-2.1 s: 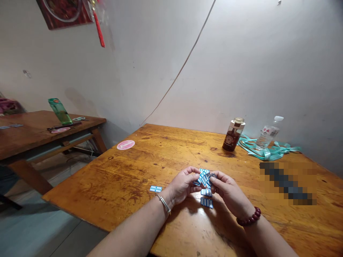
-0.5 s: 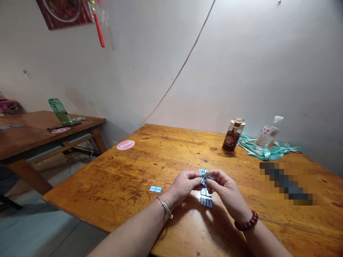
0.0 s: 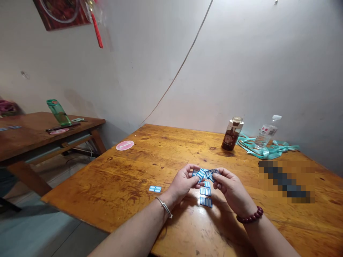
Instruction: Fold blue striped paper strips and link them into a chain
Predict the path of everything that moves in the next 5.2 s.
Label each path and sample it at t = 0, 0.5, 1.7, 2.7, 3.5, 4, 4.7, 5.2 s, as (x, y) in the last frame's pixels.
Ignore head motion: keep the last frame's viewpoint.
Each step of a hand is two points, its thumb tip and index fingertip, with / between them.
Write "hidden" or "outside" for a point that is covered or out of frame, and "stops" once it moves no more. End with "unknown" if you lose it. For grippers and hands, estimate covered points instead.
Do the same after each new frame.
blue striped paper strips: (208, 175) (206, 178) (207, 178) (215, 176) (223, 179) (220, 181) (222, 185) (205, 184)
left hand: (203, 177)/(201, 169) (204, 177)/(203, 172) (201, 176)/(204, 177) (198, 174)/(197, 174) (195, 180)/(198, 180) (196, 178)/(200, 178) (196, 178)/(200, 179) (203, 183)/(206, 180)
right hand: (215, 174)/(215, 175) (212, 175)/(211, 176) (210, 176)/(210, 180) (217, 174)/(217, 178) (226, 181)/(225, 183) (223, 180)/(223, 184) (224, 185)/(225, 189) (210, 182)/(210, 185)

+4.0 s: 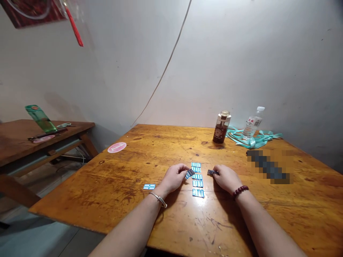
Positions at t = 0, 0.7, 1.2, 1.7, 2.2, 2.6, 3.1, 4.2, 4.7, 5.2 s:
blue striped paper strips: (211, 173) (213, 176) (196, 177) (196, 174) (197, 174) (198, 177) (197, 177) (215, 182) (214, 182) (212, 179)
left hand: (188, 172)/(192, 172) (188, 172)/(192, 172) (194, 176)/(197, 173) (192, 168)/(193, 166) (192, 174)/(195, 173) (194, 177)/(193, 178) (194, 176)/(192, 179) (195, 174)/(194, 175) (192, 170)/(193, 174) (193, 171)/(194, 176)
right hand: (214, 172)/(214, 175) (215, 176)/(216, 180) (200, 174)/(201, 177) (201, 173)/(204, 177) (201, 174)/(204, 177) (204, 174)/(204, 177) (203, 176)/(201, 176) (214, 173)/(216, 173) (217, 184)/(217, 182) (213, 177)/(214, 178)

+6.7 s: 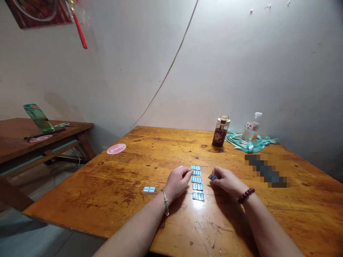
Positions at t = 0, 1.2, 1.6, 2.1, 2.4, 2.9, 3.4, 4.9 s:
blue striped paper strips: (213, 176) (198, 176) (197, 176) (195, 174) (194, 172) (195, 172) (196, 173) (198, 207)
left hand: (192, 172)/(193, 177) (191, 171)/(200, 174) (199, 177)/(200, 177) (193, 169)/(196, 173) (195, 171)/(198, 172) (190, 168)/(196, 173) (193, 172)/(195, 175) (191, 179)/(189, 183)
right hand: (212, 181)/(213, 178) (197, 178)/(198, 179) (198, 177)/(202, 182) (199, 174)/(197, 180) (198, 174)/(195, 178) (198, 174)/(195, 174) (199, 173)/(197, 174) (204, 204)/(202, 206)

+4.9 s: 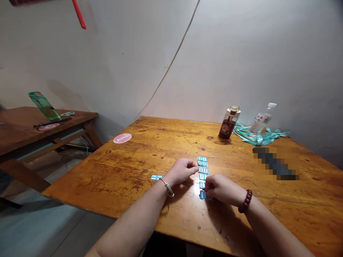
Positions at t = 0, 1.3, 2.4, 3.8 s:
left hand: (199, 169)/(196, 172) (198, 164)/(198, 165) stops
right hand: (211, 193)/(209, 194) (209, 164)/(207, 163) stops

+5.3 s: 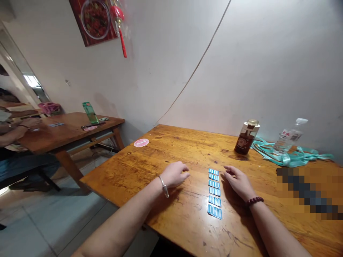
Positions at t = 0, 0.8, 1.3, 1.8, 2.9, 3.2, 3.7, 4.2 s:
small blue striped paper piece: hidden (173, 181) (191, 179) (213, 177) stops
left hand: (189, 174)/(188, 175) (173, 181)/(171, 181) (213, 189)/(210, 185) (215, 183)/(215, 181) (211, 174)/(210, 176) (210, 174)/(211, 172) (210, 175)/(207, 176) (212, 179)/(209, 179)
right hand: (225, 172)/(223, 167) (226, 175)/(224, 170) (212, 186)/(208, 182) (215, 182)/(212, 176) (216, 177)/(215, 182) (215, 178)/(215, 186) (216, 178)/(214, 181) (214, 179)/(214, 183)

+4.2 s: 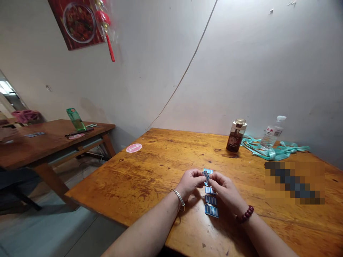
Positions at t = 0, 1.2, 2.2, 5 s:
blue striped paper strips: (212, 211) (212, 211) (212, 210) (206, 190)
small blue striped paper piece: (207, 176) (212, 185) hidden hidden
left hand: (208, 179)/(205, 179) (211, 188)/(208, 187) (216, 225)/(219, 186) (202, 185)/(204, 188)
right hand: (209, 179)/(209, 182) (214, 183)/(217, 187) (210, 172)/(204, 168) (215, 185)/(216, 189)

